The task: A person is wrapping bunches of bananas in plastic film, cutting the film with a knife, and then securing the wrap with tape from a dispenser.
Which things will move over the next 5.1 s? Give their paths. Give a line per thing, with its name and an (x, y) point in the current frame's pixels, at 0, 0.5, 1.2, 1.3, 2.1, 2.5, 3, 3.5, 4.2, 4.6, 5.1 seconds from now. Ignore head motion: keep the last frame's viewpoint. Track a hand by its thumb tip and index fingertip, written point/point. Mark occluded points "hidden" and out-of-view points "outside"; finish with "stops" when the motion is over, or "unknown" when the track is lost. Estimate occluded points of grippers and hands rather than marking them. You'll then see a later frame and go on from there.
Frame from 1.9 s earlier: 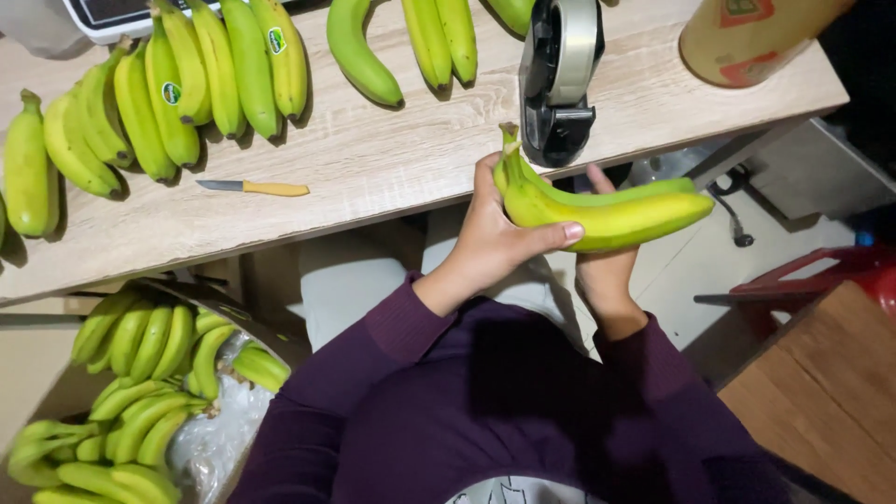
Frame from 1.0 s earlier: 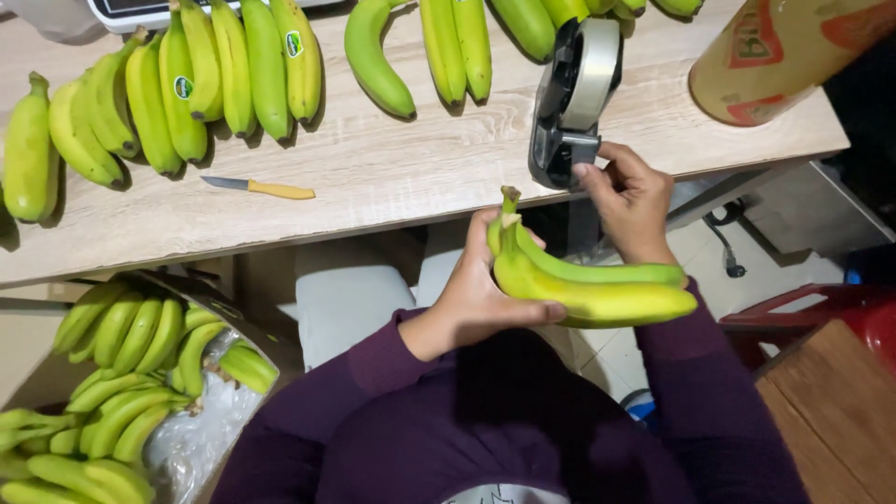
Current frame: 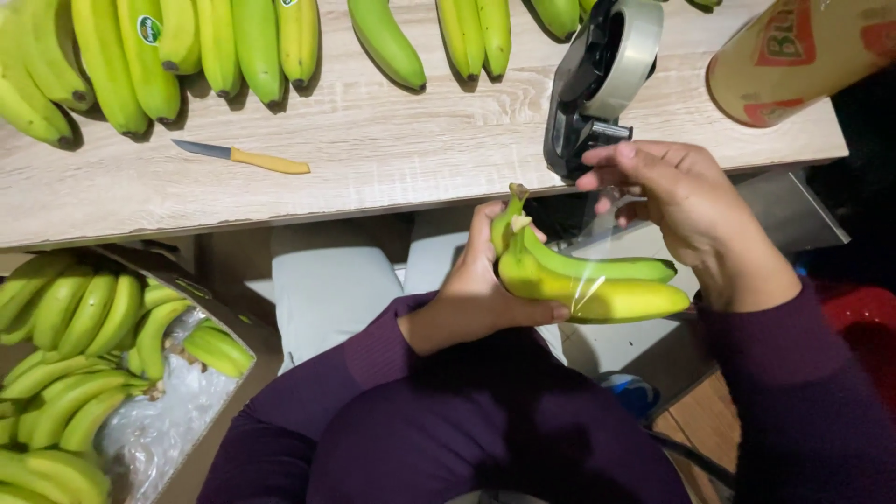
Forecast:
pair of yellow and green bananas: (585, 283) (585, 284) (586, 299) (594, 295) (621, 293) (591, 298) (527, 317) (470, 240) (513, 186) (438, 44) outside
single green banana: (382, 39) (382, 39) (382, 39) (382, 39) (382, 39) (382, 39) (382, 39) (382, 39) (411, 22) (229, 55) (173, 220)
strip of clear tape: (599, 235) (600, 235) (601, 249) (615, 226) (621, 217) hidden hidden hidden hidden hidden hidden
left hand: (564, 310)/(521, 210) (565, 310)/(521, 214) (561, 338)/(532, 232) (563, 346)/(540, 241) (578, 350)/(601, 301) (566, 338)/(634, 326) (469, 383)/(607, 310) (406, 286)/(424, 74) (414, 18)/outside (232, 81)/(163, 8) (203, 242)/(159, 160)
right hand: (612, 147)/(587, 160) (595, 143)/(593, 159) (603, 172)/(601, 185) (625, 168)/(617, 182) (633, 173)/(611, 191) (540, 203)/(538, 228) (476, 212)/(460, 225) (523, 169)/(458, 210) (540, 225)/(514, 167) (439, 65)/(446, 55) (391, 6)/(423, 3)

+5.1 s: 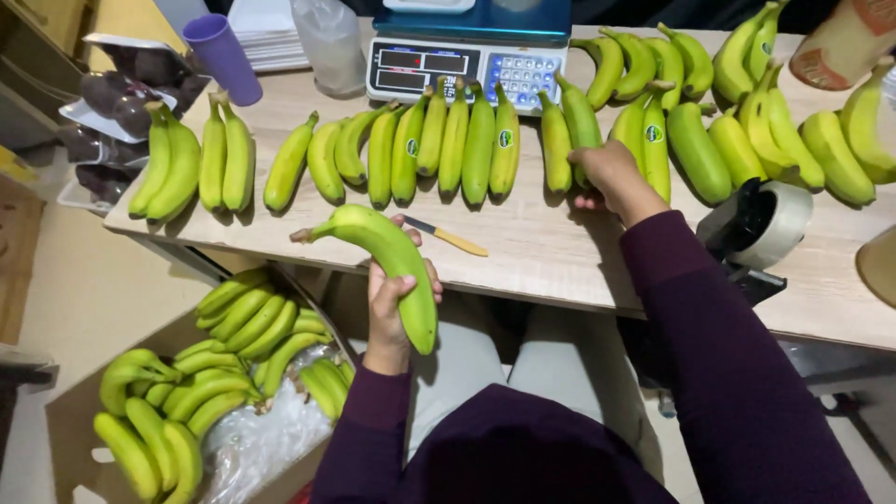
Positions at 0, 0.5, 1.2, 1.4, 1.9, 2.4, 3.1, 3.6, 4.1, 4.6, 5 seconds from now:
single green banana: (395, 259) (414, 271) (462, 227) (479, 250) (499, 256) (517, 264) (555, 284) (508, 275) (384, 341) (314, 431) (292, 435)
yellow-green banana with sticker: (505, 144) (501, 140) (491, 273) (487, 289) (501, 298) (516, 300) (559, 318) (495, 310) (359, 363) (299, 462) (274, 462)
small knife with yellow handle: (442, 234) (442, 234) (442, 234) (442, 234) (442, 234) (442, 234) (442, 234) (442, 234) (438, 228) (337, 287) (280, 358)
left hand: (412, 278)/(400, 220) (379, 248)/(407, 243) (420, 257)/(446, 223) (477, 261)/(454, 237) (458, 283)/(493, 240) (475, 278)/(504, 244) (540, 316)/(509, 230) (470, 280)/(499, 245) (338, 312)/(383, 309) (268, 405)/(307, 389) (243, 425)/(283, 397)
right hand: (566, 157)/(587, 158) (484, 175)/(516, 152) (557, 308)/(534, 265) (516, 346)/(515, 289) (523, 338)/(539, 296) (530, 341)/(550, 297) (586, 350)/(581, 312) (515, 360)/(514, 313) (448, 241)/(438, 223) (345, 289)/(329, 287) (286, 358)/(252, 341)

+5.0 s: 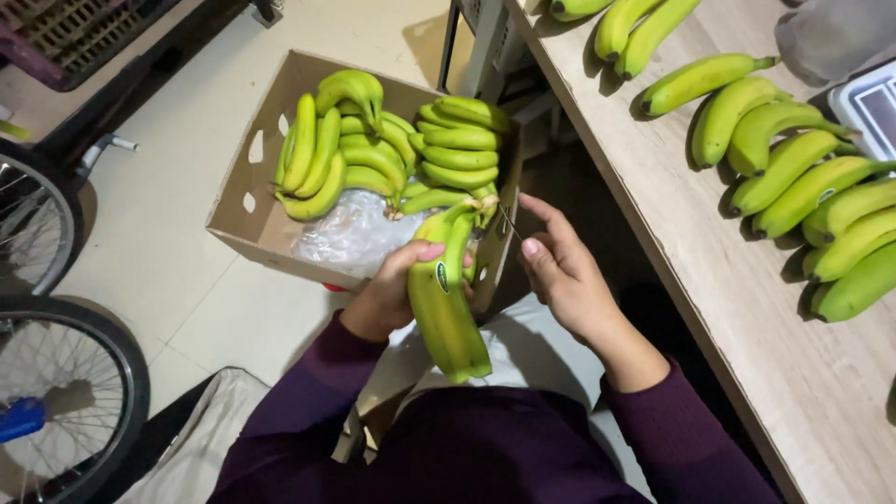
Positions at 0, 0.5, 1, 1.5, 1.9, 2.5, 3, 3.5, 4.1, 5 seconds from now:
single green banana: (463, 294) (468, 297) (463, 239) (455, 238) (452, 239) (458, 240) (455, 235) (454, 237) (428, 275) (713, 368)
yellow-green banana with sticker: (435, 297) (442, 291) (455, 273) (456, 279) (453, 281) (460, 282) (458, 277) (457, 278) (413, 310) (684, 390)
small knife with yellow handle: (517, 232) (509, 237) (513, 239) (511, 229) (508, 229) (512, 216) (511, 225) (511, 221) (620, 264) (784, 329)
left hand: (439, 244)/(471, 253) (462, 275)/(456, 207) (485, 293)/(448, 195) (485, 291)/(451, 211) (482, 296)/(450, 212) (490, 297)/(459, 211) (481, 293)/(446, 198) (482, 301)/(448, 206) (409, 282)/(386, 191) (687, 351)/(689, 270)
right hand: (530, 242)/(519, 198) (518, 246)/(509, 198) (525, 244)/(523, 198) (521, 230)/(509, 206) (514, 228)/(507, 211) (523, 218)/(516, 206) (520, 230)/(516, 205) (526, 232)/(522, 204) (475, 198)/(465, 182) outside/(757, 384)

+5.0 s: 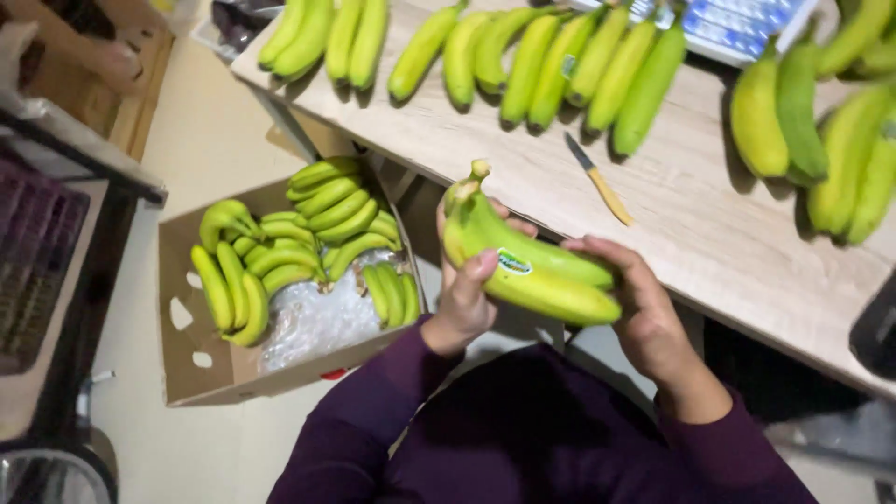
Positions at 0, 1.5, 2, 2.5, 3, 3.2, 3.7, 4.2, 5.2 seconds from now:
single green banana: (529, 252) (884, 389) (837, 377) (826, 372) (823, 372) (824, 373) (820, 380) outside (878, 337)
yellow-green banana with sticker: (521, 284) (861, 428) (808, 415) (796, 410) (798, 407) (799, 408) (795, 414) (873, 435) outside
left hand: (491, 255)/(470, 192) (816, 428)/(848, 302) (748, 434)/(789, 300) (740, 409)/(772, 279) (744, 412)/(775, 280) (747, 408)/(775, 283) (757, 418)/(773, 300) (831, 428)/(848, 323) outside/(883, 316)
right hand: (650, 333)/(586, 238) (863, 476)/outside (833, 462)/(862, 426) (803, 468)/(867, 421) (809, 478)/(879, 424) (805, 472)/(877, 424) (802, 465)/(871, 428) outside outside

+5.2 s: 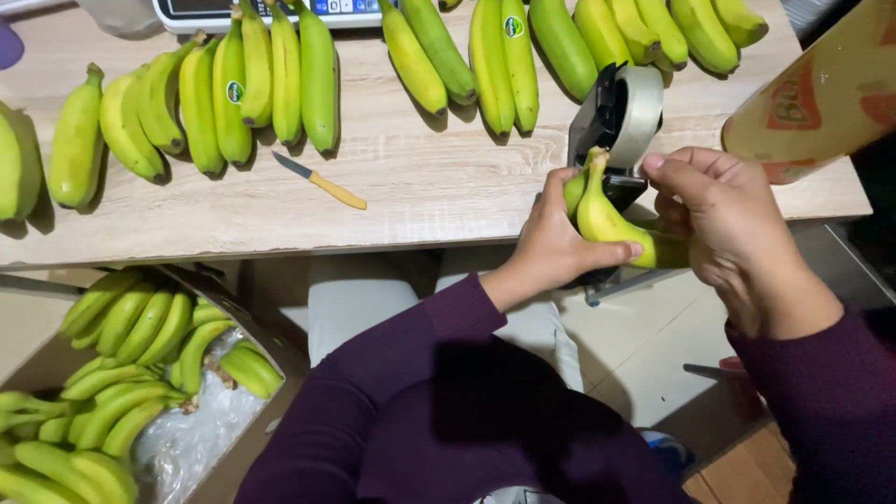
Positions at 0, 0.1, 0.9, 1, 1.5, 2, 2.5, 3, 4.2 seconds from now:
single green banana: (577, 196) (578, 195) (645, 223) (644, 225) (646, 221) (632, 246) (651, 246) stops
yellow-green banana with sticker: (619, 235) (620, 234) (634, 238) (634, 238) (639, 246) (626, 281) (645, 281) (638, 282) (633, 281)
left hand: (635, 249)/(581, 175) (636, 250)/(581, 174) (637, 242)/(581, 173) (637, 240)/(581, 173) (632, 259)/(575, 175) (598, 296)/(570, 202) (614, 304)/(580, 201) (609, 301)/(575, 203) (596, 294)/(568, 198)
right hand: (645, 159)/(664, 181) (654, 164)/(674, 189) (658, 289)/(675, 321) (652, 328)/(685, 366) (688, 398)/(668, 402) (660, 413)/(681, 437) (615, 351)/(615, 363) (605, 276)/(614, 280) (615, 201)/(632, 174)

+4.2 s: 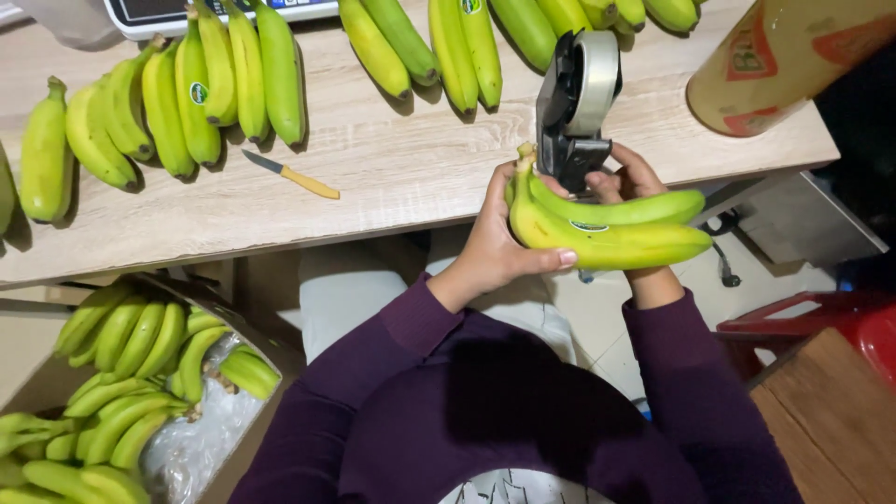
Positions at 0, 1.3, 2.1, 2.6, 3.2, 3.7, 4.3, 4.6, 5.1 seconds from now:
single green banana: (613, 211) (585, 296) (578, 291) (577, 295) (614, 298) (612, 303) (599, 291) (596, 281) (582, 277)
yellow-green banana with sticker: (605, 245) (573, 326) (572, 322) (568, 325) (602, 349) (615, 344) (566, 295) (542, 272) (518, 263)
left hand: (570, 262)/(535, 169) (543, 344)/(521, 252) (541, 339)/(522, 247) (543, 343)/(522, 251) (534, 395)/(553, 353) (584, 391)/(606, 358) (571, 422)/(582, 406) (555, 332)/(569, 403) (544, 349)/(553, 400)
right hand: (585, 171)/(600, 141) (585, 153)/(579, 180) (578, 165)/(587, 183) (569, 183)/(577, 193) (601, 170)/(603, 188) (568, 199)/(566, 214) (567, 193)/(567, 205) (568, 196)/(564, 207) (534, 225)/(524, 229)

